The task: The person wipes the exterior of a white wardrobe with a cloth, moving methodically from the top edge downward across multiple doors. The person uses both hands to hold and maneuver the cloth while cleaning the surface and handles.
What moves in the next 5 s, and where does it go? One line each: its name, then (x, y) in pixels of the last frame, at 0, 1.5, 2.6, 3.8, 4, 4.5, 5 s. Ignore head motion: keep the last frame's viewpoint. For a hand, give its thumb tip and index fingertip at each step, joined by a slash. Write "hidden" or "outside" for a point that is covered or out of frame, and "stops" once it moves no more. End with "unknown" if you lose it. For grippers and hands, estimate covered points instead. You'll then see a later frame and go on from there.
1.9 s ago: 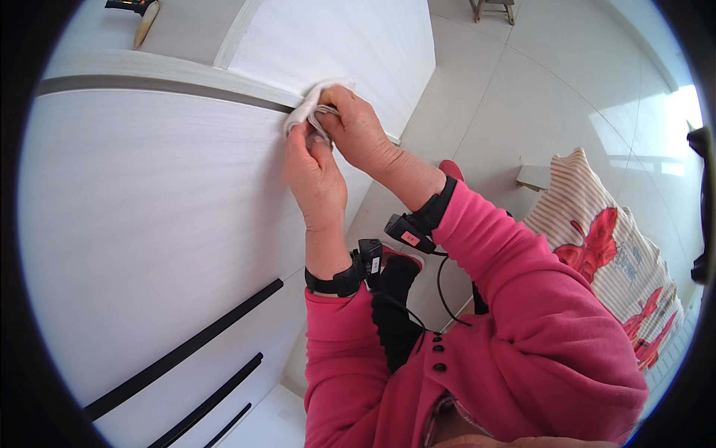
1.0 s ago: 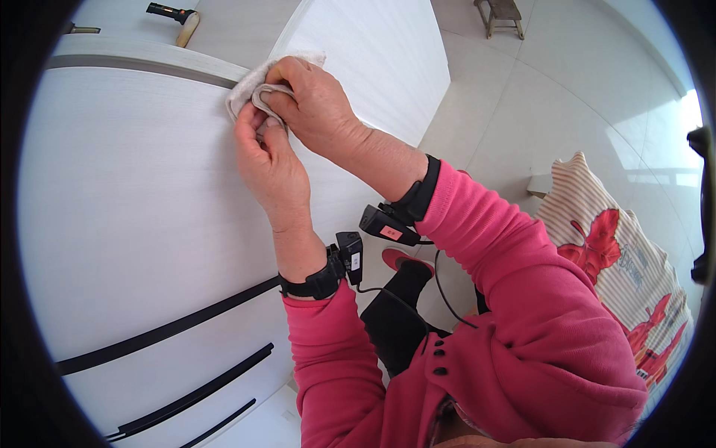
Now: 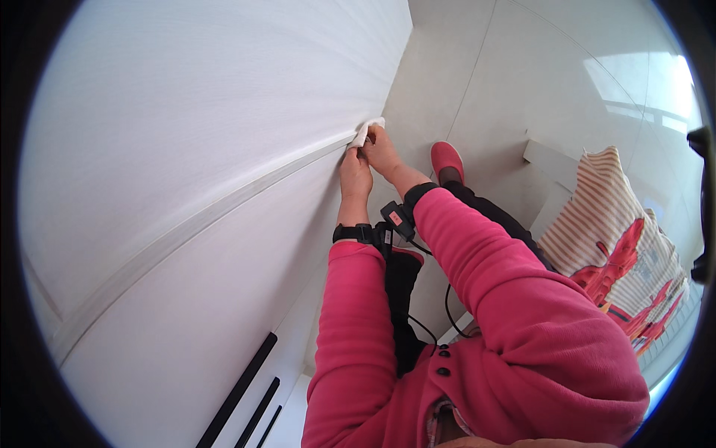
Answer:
white cleaning cloth: (364, 132) (249, 208) (376, 136) hidden hidden (240, 204) (335, 188)
left hand: (361, 151)/(358, 143) (268, 270)/(249, 241) (376, 155)/(376, 154) (130, 427)/(84, 372) unknown
right hand: (361, 141)/(360, 134) (250, 265)/(243, 214) (365, 150)/(367, 137) (86, 367)/(57, 330) unknown

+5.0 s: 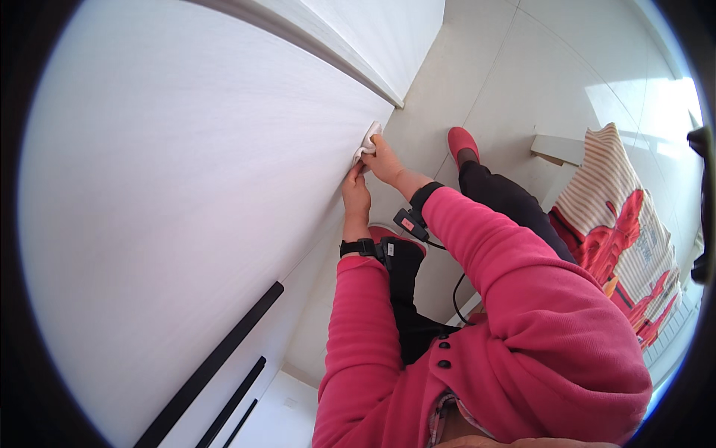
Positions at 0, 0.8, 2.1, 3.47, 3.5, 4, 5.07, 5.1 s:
white cleaning cloth: (367, 143) (369, 148) (128, 380) (376, 171) (376, 172) (368, 185) (184, 321) (170, 338)
left hand: (359, 173)/(362, 161) (368, 172)/(365, 160) (165, 380)/(139, 362) (375, 185)/(377, 179) (376, 184)/(378, 178) (371, 196)/(372, 192) (237, 344)/(207, 313) (224, 360)/(189, 330)
right hand: (361, 154)/(366, 146) (362, 157)/(361, 144) (120, 377)/(106, 377) (372, 180)/(376, 168) (373, 179)/(377, 167) (366, 193)/(364, 188) (198, 324)/(181, 313) (180, 340)/(162, 329)

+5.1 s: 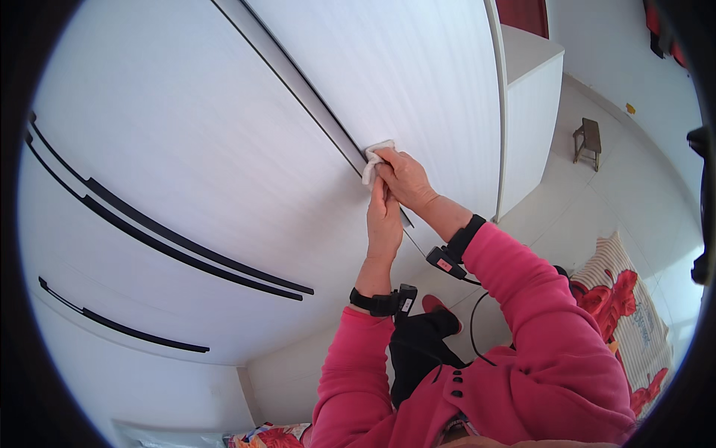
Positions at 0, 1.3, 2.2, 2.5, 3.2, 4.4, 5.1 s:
white cleaning cloth: (375, 159) (341, 124) (374, 176) (252, 34) (267, 116) (358, 188) (395, 232)
left hand: (391, 190)/(384, 169) (373, 228)/(372, 221) (426, 294)/(425, 290) (422, 293)/(423, 291) (371, 269)/(373, 262) (358, 211)/(359, 196) (390, 246)/(390, 237)
right hand: (380, 164)/(372, 154) (334, 105)/(345, 94) (372, 167)/(379, 156) (233, 16)/outside (279, 100)/(256, 74) (369, 195)/(362, 191) (400, 245)/(397, 238)

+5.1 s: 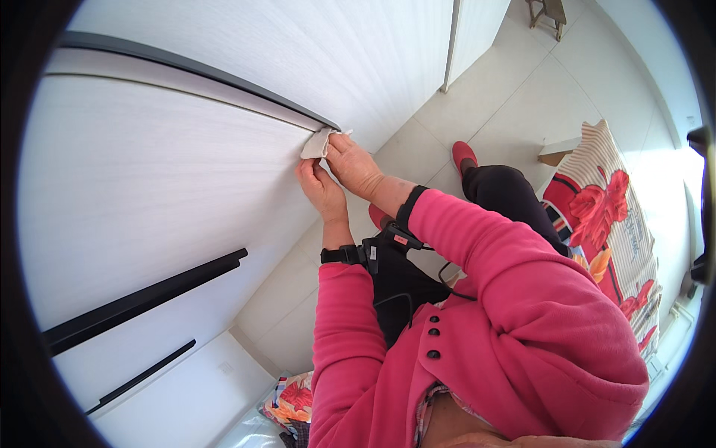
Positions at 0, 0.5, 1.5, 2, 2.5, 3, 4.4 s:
white cleaning cloth: (320, 143) (360, 155) (347, 156) (233, 102) (141, 81) outside (309, 144)
left hand: (317, 165)/(315, 151) (355, 167)/(356, 160) (345, 175)/(345, 169) (241, 171)/(233, 138) (248, 275)/(239, 236) (373, 260)/(369, 249) (368, 244)/(362, 242)
right hand: (332, 161)/(325, 152) (359, 165)/(358, 154) (335, 165)/(339, 162) (230, 136)/(238, 115) (155, 125)/(144, 84) outside (333, 155)/(304, 117)

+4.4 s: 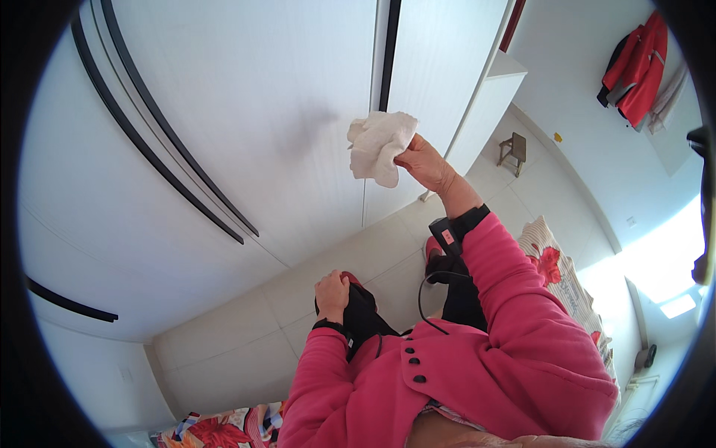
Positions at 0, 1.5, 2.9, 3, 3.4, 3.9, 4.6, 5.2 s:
white cleaning cloth: (379, 146) (380, 220) (440, 242) (440, 242) (432, 244) (431, 245) (424, 248) (423, 249)
left hand: (345, 279)/(340, 278) (367, 238)/(356, 216) unknown
right hand: (392, 152)/(382, 133) (400, 211)/(380, 207) (456, 231)/(437, 224) (457, 232)/(438, 225) (446, 234)/(429, 230) (446, 234)/(432, 228) (437, 240)/(424, 236) (436, 241)/(423, 236)

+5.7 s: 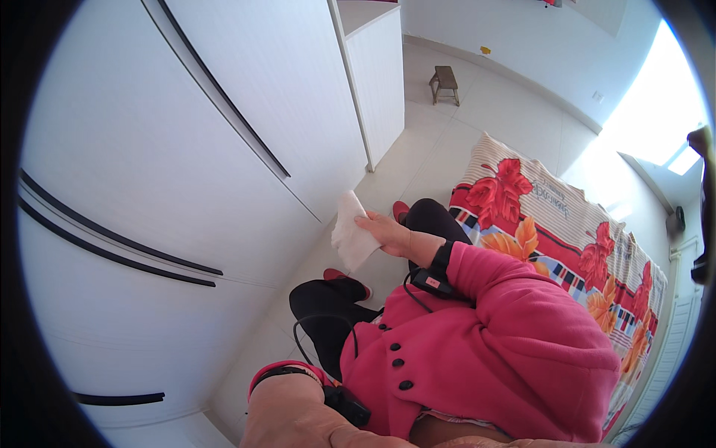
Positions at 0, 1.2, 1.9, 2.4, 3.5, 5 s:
white cleaning cloth: (352, 231) (362, 229) (354, 228) (335, 246) (264, 86) hidden
left hand: outside outside (229, 446)/(344, 439) (315, 260)/(316, 253) (338, 299)/(329, 295) unknown
right hand: (355, 218)/(346, 219) (366, 212)/(357, 215) (359, 216)/(350, 221) (343, 229)/(331, 235) (261, 125)/(255, 99) unknown

